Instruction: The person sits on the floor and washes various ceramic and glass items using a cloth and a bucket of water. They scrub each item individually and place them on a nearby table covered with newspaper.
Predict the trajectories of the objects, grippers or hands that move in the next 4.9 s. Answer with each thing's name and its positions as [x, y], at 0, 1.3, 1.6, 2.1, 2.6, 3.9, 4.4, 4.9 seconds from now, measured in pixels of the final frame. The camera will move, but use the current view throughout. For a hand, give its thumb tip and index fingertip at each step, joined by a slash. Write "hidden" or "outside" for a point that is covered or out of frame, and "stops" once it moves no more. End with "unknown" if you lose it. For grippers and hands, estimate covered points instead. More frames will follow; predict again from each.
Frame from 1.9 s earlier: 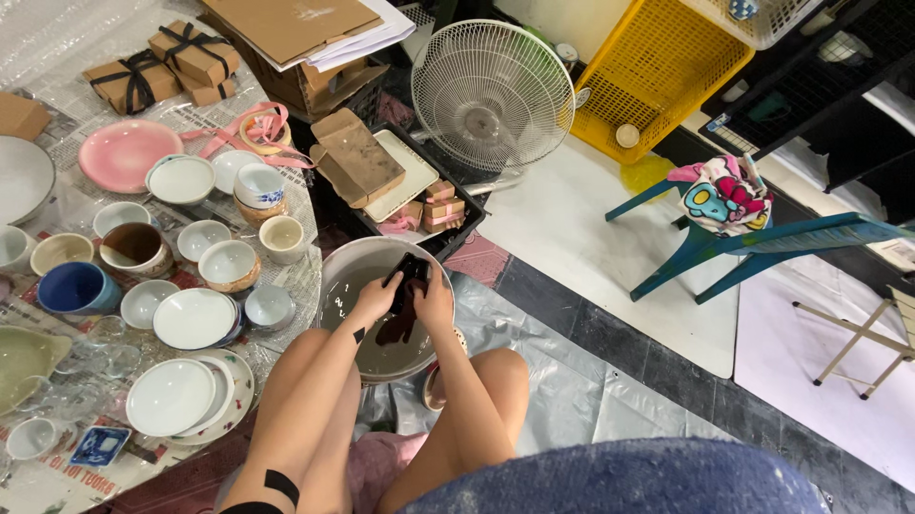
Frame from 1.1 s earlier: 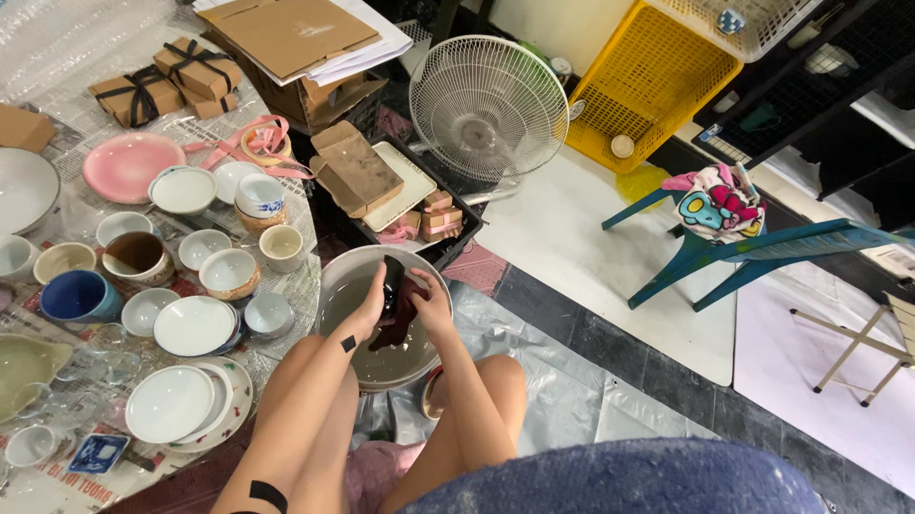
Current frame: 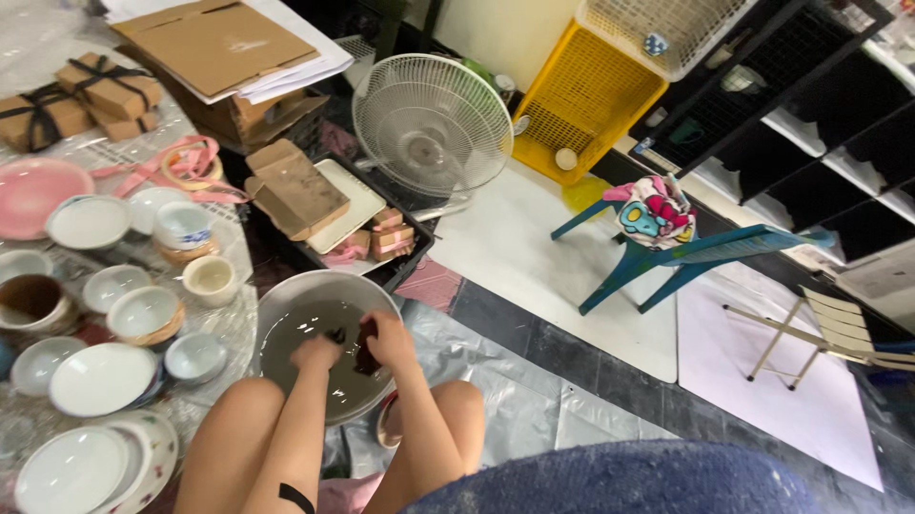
small black ceramic dish: [335, 338] [342, 335] [349, 299] [351, 287] [348, 282] [362, 318] [357, 308] [346, 297]
dark brown cloth: [367, 350] [378, 349] [372, 345] [365, 332] [364, 320] [348, 354] [344, 348] [359, 323]
left hand: [342, 344]/[323, 336] [325, 309]/[345, 320] [336, 264]/[361, 271] [366, 287]/[343, 286] [365, 282]/[343, 276] [366, 295]/[366, 297] [350, 287]/[351, 286] [343, 286]/[336, 277]
right hand: [375, 334]/[369, 317] [378, 317]/[386, 320] [384, 296]/[393, 301] [371, 289]/[362, 286] [362, 299]/[351, 305] [373, 288]/[359, 292] [374, 291]/[348, 296] [358, 319]/[361, 307]

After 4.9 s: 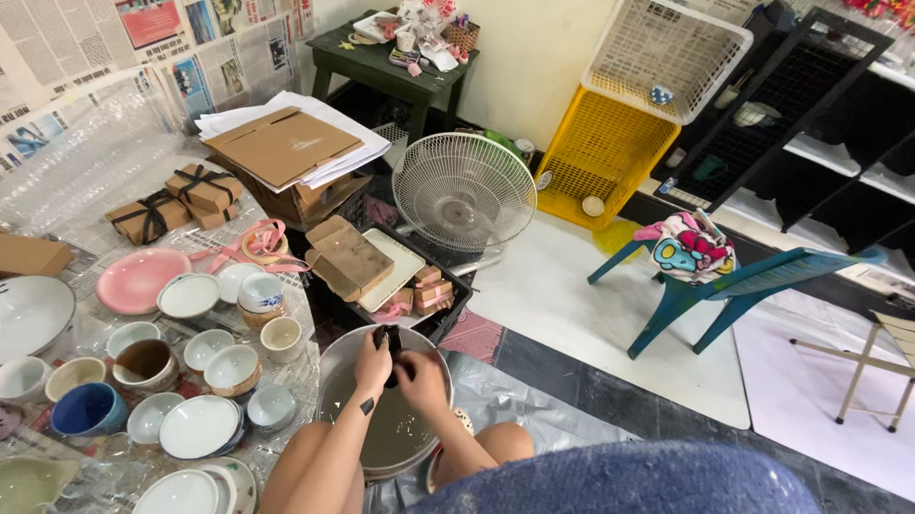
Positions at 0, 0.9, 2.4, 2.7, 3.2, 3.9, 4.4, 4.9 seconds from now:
small black ceramic dish: [387, 347] [394, 353] [397, 358] [406, 365] [403, 359] [405, 364] [372, 338] [412, 360]
dark brown cloth: [400, 371] [400, 372] [406, 378] [412, 398] [413, 378] [419, 341] [382, 395] [422, 373]
left hand: [385, 337]/[378, 328] [404, 337]/[387, 337] [383, 334]/[412, 343] [410, 338]/[408, 343] [426, 346]/[408, 347] [396, 331]/[409, 337] [374, 323]/[373, 325] [412, 340]/[415, 347]
right hand: [399, 368]/[402, 356] [384, 372]/[400, 360] [404, 343]/[399, 326] [408, 338]/[403, 330] [411, 337]/[404, 336] [427, 332]/[428, 323] [386, 364]/[381, 359] [415, 344]/[425, 333]

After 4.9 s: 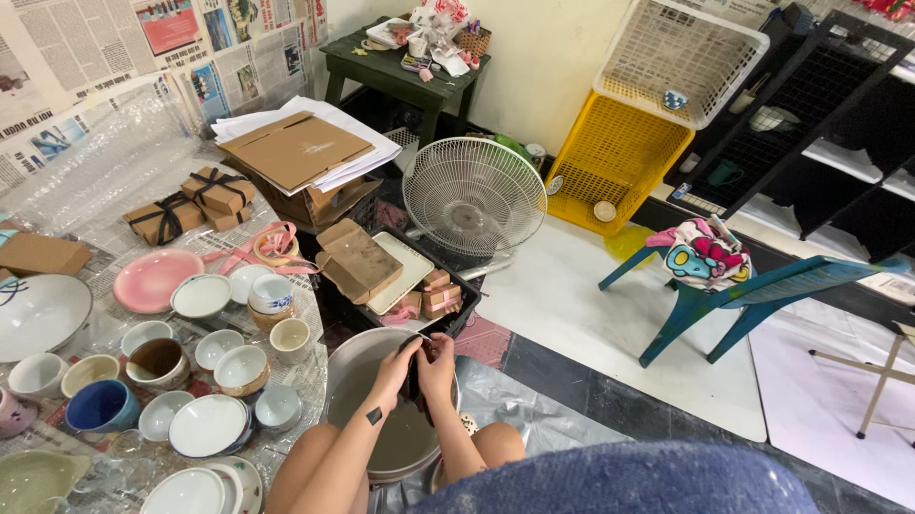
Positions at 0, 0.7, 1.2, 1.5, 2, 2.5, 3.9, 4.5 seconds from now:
small black ceramic dish: [415, 363] [403, 359] [377, 349] [400, 353] [386, 359] [390, 344] [413, 361] [374, 349]
dark brown cloth: [425, 376] [410, 400] [390, 387] [413, 407] [399, 377] [404, 385] [423, 367] [387, 392]
left hand: [414, 342]/[418, 350] [410, 341]/[409, 345] [385, 331]/[388, 338] [413, 345]/[414, 350] [385, 333]/[394, 346] [385, 331]/[385, 332] [411, 341]/[411, 342] [365, 328]/[377, 334]
right hand: [417, 347]/[428, 336] [412, 349]/[421, 337] [390, 372]/[389, 355] [408, 361]/[419, 345] [403, 364]/[395, 351] [404, 348]/[394, 350] [430, 342]/[429, 335] [398, 369]/[393, 362]

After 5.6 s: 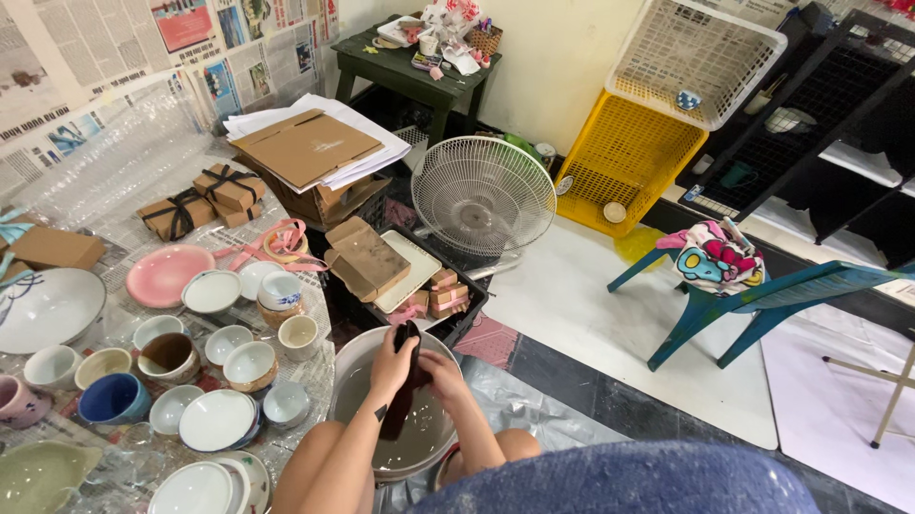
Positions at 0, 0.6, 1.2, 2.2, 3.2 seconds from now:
small black ceramic dish: [406, 340] [415, 368] [389, 354] [390, 343] [404, 341]
dark brown cloth: [403, 394] [441, 347] [411, 375] [413, 384] [416, 375]
left hand: [415, 338]/[397, 324] [420, 344]/[424, 355] [388, 333]/[403, 336] [403, 336]/[392, 339] [420, 339]/[398, 332]
right hand: [421, 357]/[414, 350] [471, 333]/[463, 330] [419, 356]/[414, 373] [426, 345]/[424, 352] [424, 346]/[407, 345]

